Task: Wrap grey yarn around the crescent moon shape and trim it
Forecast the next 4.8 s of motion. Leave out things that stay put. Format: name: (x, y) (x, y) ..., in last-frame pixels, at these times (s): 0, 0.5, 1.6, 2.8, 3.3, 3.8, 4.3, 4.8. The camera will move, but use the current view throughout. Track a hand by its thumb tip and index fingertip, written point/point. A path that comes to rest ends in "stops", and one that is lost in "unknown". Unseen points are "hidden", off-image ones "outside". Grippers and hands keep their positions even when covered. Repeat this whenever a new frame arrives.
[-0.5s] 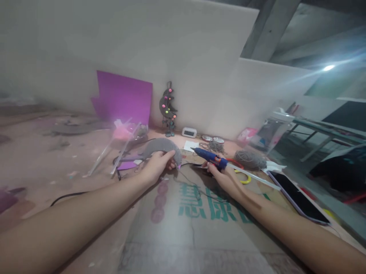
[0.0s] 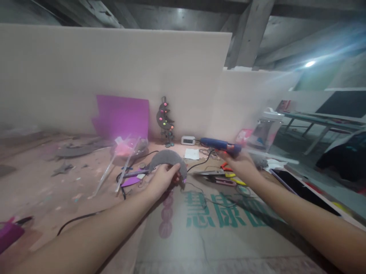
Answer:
grey yarn-wrapped crescent moon: (169, 157) (170, 157) (172, 159) (175, 161) (182, 163) (188, 155) stops
blue hot glue gun: (220, 146) (201, 146) (204, 149) stops
left hand: (181, 164)/(178, 175) (181, 165)/(178, 178) (185, 169)/(179, 183) (187, 172)/(183, 188) (194, 178)/(187, 190) (196, 186)/(195, 191) (183, 173)/(183, 181) (188, 171)/(185, 177)
right hand: (217, 152)/(218, 152) (204, 150)/(205, 149) (194, 190)/(194, 186) (197, 183)/(195, 186) (196, 184)/(200, 191) (200, 176)/(201, 184) stops

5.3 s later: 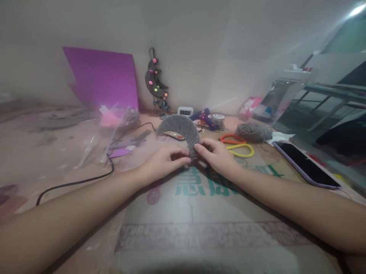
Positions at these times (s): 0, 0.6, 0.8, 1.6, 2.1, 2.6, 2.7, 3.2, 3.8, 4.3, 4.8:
grey yarn-wrapped crescent moon: (181, 124) (175, 133) (170, 131) (167, 131) (167, 131) (172, 134) (175, 135) (176, 131) (187, 127) (190, 128) (176, 170)
left hand: (190, 159)/(191, 161) (188, 152)/(183, 158) (185, 148)/(179, 159) (182, 146)/(178, 159) (182, 145)/(178, 159) (186, 151)/(179, 164) (188, 153)/(180, 164) (188, 153)/(183, 162) (188, 153)/(182, 161) (181, 142)/(183, 138) (189, 150)/(185, 153)
right hand: (194, 146)/(196, 154) (192, 151)/(195, 158) (192, 151)/(190, 154) (190, 155)/(190, 160) (190, 154)/(191, 159) (190, 153)/(193, 161) (189, 156)/(194, 163) (191, 152)/(196, 161) (195, 144)/(196, 153) (198, 140)/(195, 150) (191, 159)/(196, 167)

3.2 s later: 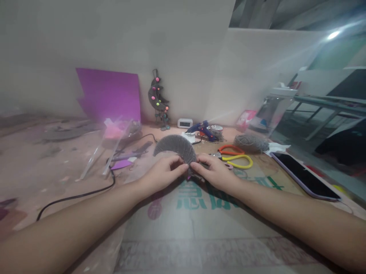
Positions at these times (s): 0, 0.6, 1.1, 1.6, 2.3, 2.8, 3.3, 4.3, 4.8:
grey yarn-wrapped crescent moon: (177, 144) (187, 140) (190, 141) (177, 183) (182, 155) (182, 152) (187, 161) (173, 142) (173, 142)
left hand: (189, 165)/(184, 174) (188, 166)/(183, 173) (182, 155)/(183, 150) (189, 162)/(186, 165) (181, 153)/(179, 159) (181, 153)/(180, 161) (187, 158)/(188, 163) (181, 155)/(178, 167) (182, 153)/(177, 167)
right hand: (192, 164)/(196, 173) (195, 156)/(196, 165) (198, 153)/(195, 162) (192, 172)/(196, 179) (203, 145)/(197, 155) (200, 150)/(194, 157) (191, 166)/(189, 173) (192, 161)/(192, 169) (189, 171)/(190, 175)

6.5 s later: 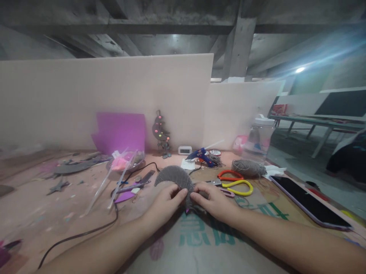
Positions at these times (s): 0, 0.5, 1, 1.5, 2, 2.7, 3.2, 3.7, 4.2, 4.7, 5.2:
grey yarn-wrapped crescent moon: (177, 175) (176, 174) (175, 174) (175, 174) (174, 174) (180, 173) (185, 178) (184, 177) (183, 174) (180, 173) (179, 173)
left hand: (187, 189)/(179, 201) (186, 187)/(179, 200) (185, 186)/(178, 200) (185, 186)/(178, 200) (185, 185)/(178, 200) (186, 189)/(181, 193) (188, 191)/(185, 193) (184, 186)/(183, 191) (185, 187)/(184, 190) (183, 183)/(179, 190) (182, 182)/(179, 189)
right hand: (191, 195)/(197, 201) (190, 195)/(193, 202) (191, 193)/(193, 202) (187, 208)/(190, 209) (189, 195)/(190, 206) (191, 198)/(193, 203) (192, 198)/(191, 197) (192, 200)/(187, 194) (192, 199)/(186, 193) (195, 194)/(189, 189) (197, 190)/(194, 186)

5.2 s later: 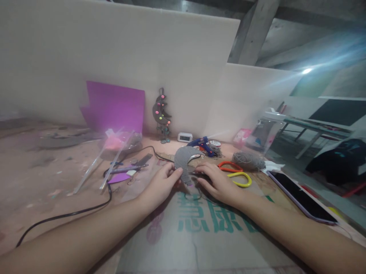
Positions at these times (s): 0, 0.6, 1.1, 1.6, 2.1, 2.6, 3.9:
grey yarn-wrapped crescent moon: (181, 159) (176, 154) (177, 155) (178, 156) (177, 155) (174, 157) (171, 156)
blue hot glue gun: (200, 143) (200, 143) (202, 144) (201, 144) (216, 132) (224, 177) hidden
left hand: (184, 169)/(180, 175) (184, 168)/(181, 171) (183, 169)/(182, 171) (183, 169)/(182, 172) (182, 168)/(179, 173) (182, 167)/(180, 170) (177, 166)/(177, 168)
right hand: (199, 178)/(195, 173) (205, 170)/(202, 166) (210, 153)/(210, 145) (201, 150)/(203, 147) (211, 141)/(208, 142) (214, 181)/(214, 182) unknown

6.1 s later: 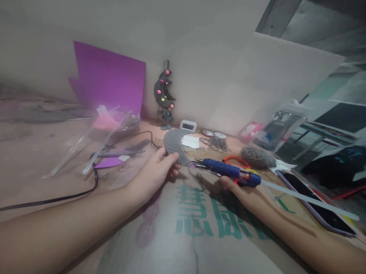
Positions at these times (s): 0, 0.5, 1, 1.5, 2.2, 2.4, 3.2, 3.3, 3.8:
grey yarn-wrapped crescent moon: (173, 142) (172, 141) (172, 141) (173, 142) (176, 142) (176, 144) (178, 145) (178, 144) (180, 147)
blue hot glue gun: hidden (250, 156) (217, 126) (206, 128) (194, 131) (194, 133) (190, 128) (194, 125) (190, 132)
left hand: (181, 154)/(178, 157) (180, 153)/(177, 157) (181, 153)/(177, 158) (182, 153)/(178, 158) (183, 154)/(181, 158) (183, 155)/(180, 159) (185, 156)/(182, 162) stops

